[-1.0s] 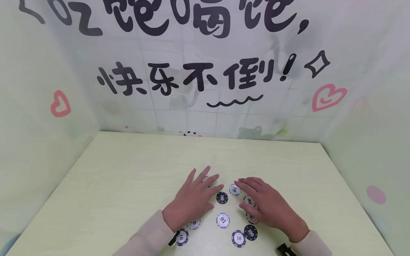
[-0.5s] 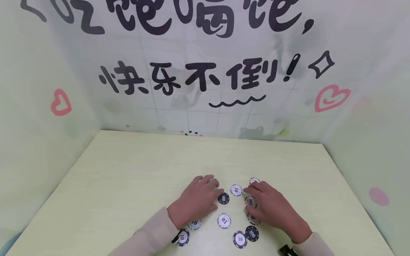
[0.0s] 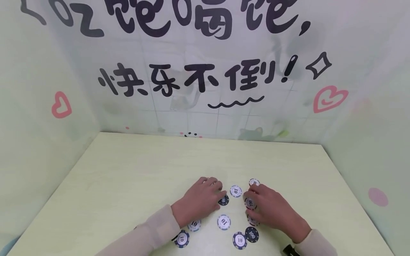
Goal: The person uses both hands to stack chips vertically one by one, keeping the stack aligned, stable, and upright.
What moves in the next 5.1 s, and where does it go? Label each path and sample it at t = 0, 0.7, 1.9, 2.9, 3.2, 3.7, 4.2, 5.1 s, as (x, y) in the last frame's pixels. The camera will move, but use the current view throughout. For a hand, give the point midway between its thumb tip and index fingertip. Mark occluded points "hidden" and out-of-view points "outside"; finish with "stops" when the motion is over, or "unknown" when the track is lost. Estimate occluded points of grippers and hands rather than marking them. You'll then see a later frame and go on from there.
red-edged white 100 poker chip: (250, 203) (251, 203) (245, 202) (229, 205) (227, 204) stops
right hand: (239, 204) (244, 204) (239, 201) (221, 203) (219, 204) (216, 204) (217, 204) (241, 212)

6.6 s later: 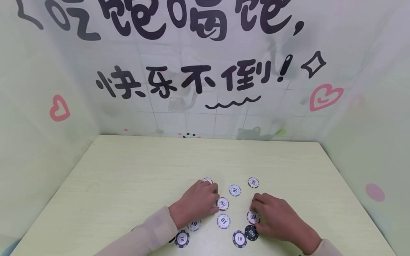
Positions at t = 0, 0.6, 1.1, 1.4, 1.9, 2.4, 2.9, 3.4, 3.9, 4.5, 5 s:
red-edged white 100 poker chip: (253, 217) (252, 214) (250, 212) (247, 211) (242, 209) (237, 206) (231, 204) (226, 204) stops
right hand: (250, 217) (247, 214) (245, 213) (242, 211) (238, 209) (232, 206) (227, 204) (221, 204) (219, 204) (218, 203) (223, 202)

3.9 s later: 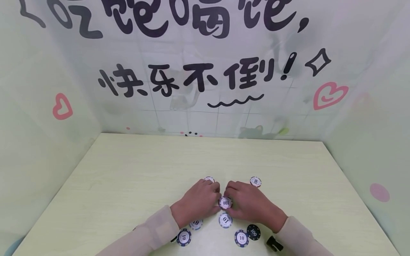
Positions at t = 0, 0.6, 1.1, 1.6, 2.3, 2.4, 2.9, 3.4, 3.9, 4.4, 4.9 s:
right hand: (221, 203) (220, 202) (225, 201) (230, 193) (231, 190) (231, 189) (231, 188) (231, 192) (230, 193) (228, 194) (224, 197)

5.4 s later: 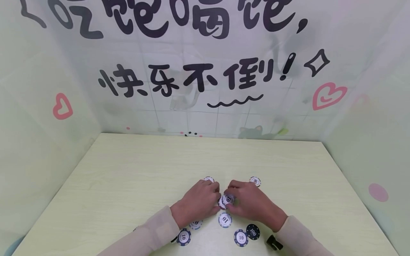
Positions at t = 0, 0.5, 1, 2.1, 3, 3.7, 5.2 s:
dark-edged white poker chip: (255, 181) (255, 181) (255, 181) (255, 181) (256, 181) (253, 183) (235, 195)
right hand: (219, 200) (217, 201) (216, 202) (241, 183) (248, 183) (246, 184) (227, 195)

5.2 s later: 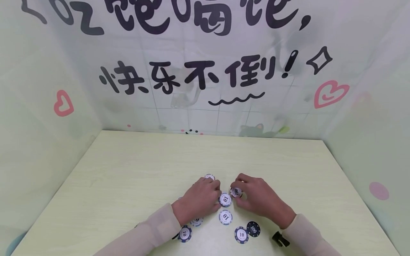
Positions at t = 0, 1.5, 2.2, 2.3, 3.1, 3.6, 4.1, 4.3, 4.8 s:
dark-edged white poker chip: (236, 193) (226, 199) stops
light blue-edged 10 poker chip: (226, 217) (226, 217) (226, 217) (226, 217) (225, 218) (227, 220) (227, 219) (228, 214) (230, 205)
right hand: (228, 193) (221, 200) (221, 213) (221, 215) (219, 219) (222, 220) (222, 218) (221, 214) (223, 206)

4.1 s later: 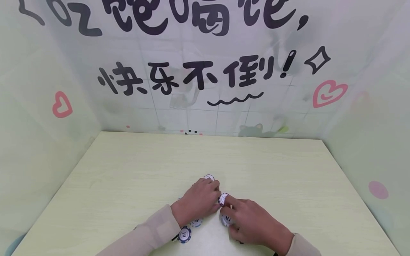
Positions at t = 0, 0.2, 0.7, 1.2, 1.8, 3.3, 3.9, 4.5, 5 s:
light blue-edged 10 poker chip: (227, 219) (227, 215) (229, 205) (228, 199) (226, 198) stops
right hand: (222, 219) (220, 214) (222, 207) (221, 199) (218, 199) (235, 211) (243, 227) (246, 231) (247, 230)

